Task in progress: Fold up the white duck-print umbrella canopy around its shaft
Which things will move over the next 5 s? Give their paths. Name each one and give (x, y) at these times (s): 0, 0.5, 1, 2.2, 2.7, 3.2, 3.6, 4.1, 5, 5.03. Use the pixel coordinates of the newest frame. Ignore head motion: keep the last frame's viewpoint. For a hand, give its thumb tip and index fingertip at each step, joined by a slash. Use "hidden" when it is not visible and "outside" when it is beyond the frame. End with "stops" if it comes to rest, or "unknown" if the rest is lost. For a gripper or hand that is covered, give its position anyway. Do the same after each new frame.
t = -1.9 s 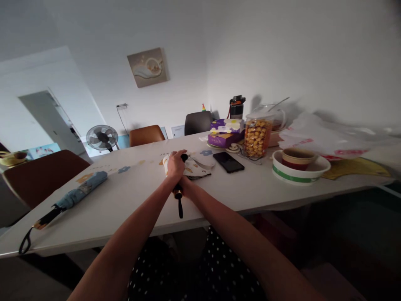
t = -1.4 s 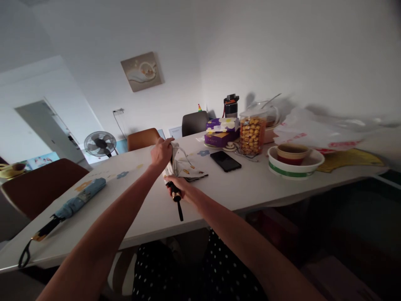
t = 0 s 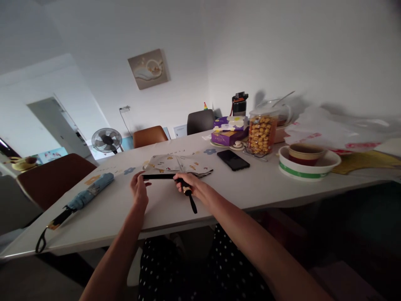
white duck-print folding umbrella: (174, 168) (173, 168) (174, 168) (167, 171) (166, 171) (177, 161) (171, 165) (171, 167) (192, 152) (196, 153)
left hand: (143, 176)/(144, 171) (158, 183)/(155, 172) (166, 174)/(169, 172) unknown
right hand: (174, 177)/(178, 178) (177, 176)/(180, 176) (175, 177)/(178, 177) (174, 172)/(176, 178) (172, 172)/(174, 176) (174, 173)/(176, 179) (168, 184)/(171, 187) (165, 186)/(170, 186) (182, 164)/(183, 169) (183, 164)/(185, 169)

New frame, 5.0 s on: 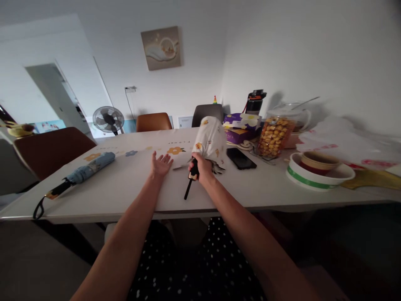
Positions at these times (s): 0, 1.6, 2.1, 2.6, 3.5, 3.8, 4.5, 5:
white duck-print folding umbrella: (206, 145) (186, 159) (185, 159) (187, 159) (181, 156) (181, 155) (175, 155) (174, 157)
left hand: (156, 151)/(161, 153) (214, 160)/(217, 161) (202, 140)/(203, 140) (166, 141)/(166, 138) (149, 157)/(148, 155) unknown

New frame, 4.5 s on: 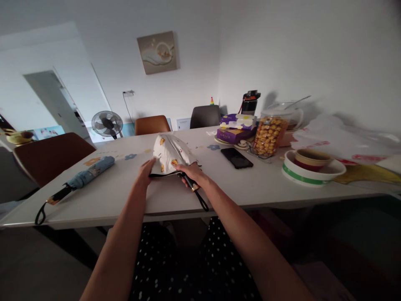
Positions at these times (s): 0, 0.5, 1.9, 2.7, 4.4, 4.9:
white duck-print folding umbrella: (174, 157) (173, 159) (176, 155) (185, 147) (181, 154) (173, 157)
left hand: (157, 158)/(158, 160) (149, 159)/(151, 164) unknown
right hand: (174, 166)/(181, 173) (179, 159)/(182, 170) (179, 158)/(179, 173) (192, 149)/(184, 165) (176, 162)/(179, 173) (170, 169)/(174, 178)

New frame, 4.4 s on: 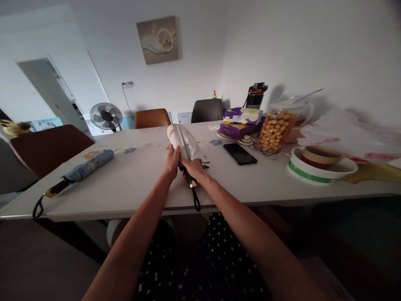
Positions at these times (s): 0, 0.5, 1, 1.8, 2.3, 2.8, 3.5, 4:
white duck-print folding umbrella: (182, 148) (175, 151) (174, 152) (176, 156) (192, 153) (192, 150) (190, 150) (188, 147)
left hand: (180, 146)/(180, 144) (171, 147)/(178, 145) (172, 146)/(181, 146) (164, 137)/(169, 139) (196, 130)/(197, 127) (216, 152)/(216, 152) (167, 143)/(166, 138) (178, 168)/(179, 174)
right hand: (177, 157)/(181, 168) (171, 164)/(175, 173) (171, 169)/(175, 172) (174, 171)/(178, 173) (180, 159)/(181, 163) (184, 160)/(184, 159) (181, 158)/(184, 163) (188, 152)/(188, 159)

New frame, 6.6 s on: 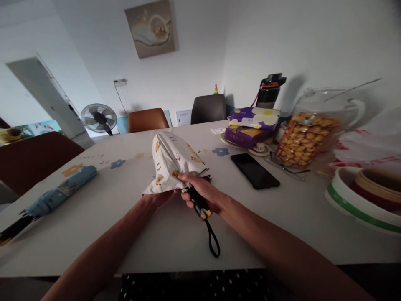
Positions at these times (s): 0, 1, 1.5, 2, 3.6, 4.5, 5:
white duck-print folding umbrella: (174, 166) (190, 157) (194, 150) (192, 154) (189, 170) (189, 167) (186, 164)
left hand: (174, 174)/(178, 175) (164, 166)/(165, 170) (184, 152)/(187, 151) (189, 142)/(190, 143) (195, 150)/(197, 145) (153, 157)/(154, 152) (147, 169)/(149, 169)
right hand: (178, 174)/(177, 180) (191, 160)/(193, 164) (189, 163)/(190, 170) (185, 170)/(189, 181) (181, 182)/(183, 188) (181, 187)/(182, 190) (188, 166)/(189, 178)

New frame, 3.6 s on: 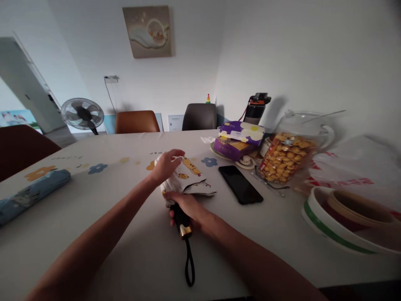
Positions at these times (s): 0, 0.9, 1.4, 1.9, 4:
white duck-print folding umbrella: (175, 181) (175, 179) (172, 175) (175, 175) (181, 170)
left hand: (182, 160)/(186, 155) (137, 166)/(138, 161) (129, 178)/(131, 178) (136, 185)/(141, 182) unknown
right hand: (165, 194)/(168, 201) (165, 200)/(166, 203) (174, 177)/(174, 190) (174, 187)/(176, 189) (170, 186)/(172, 192)

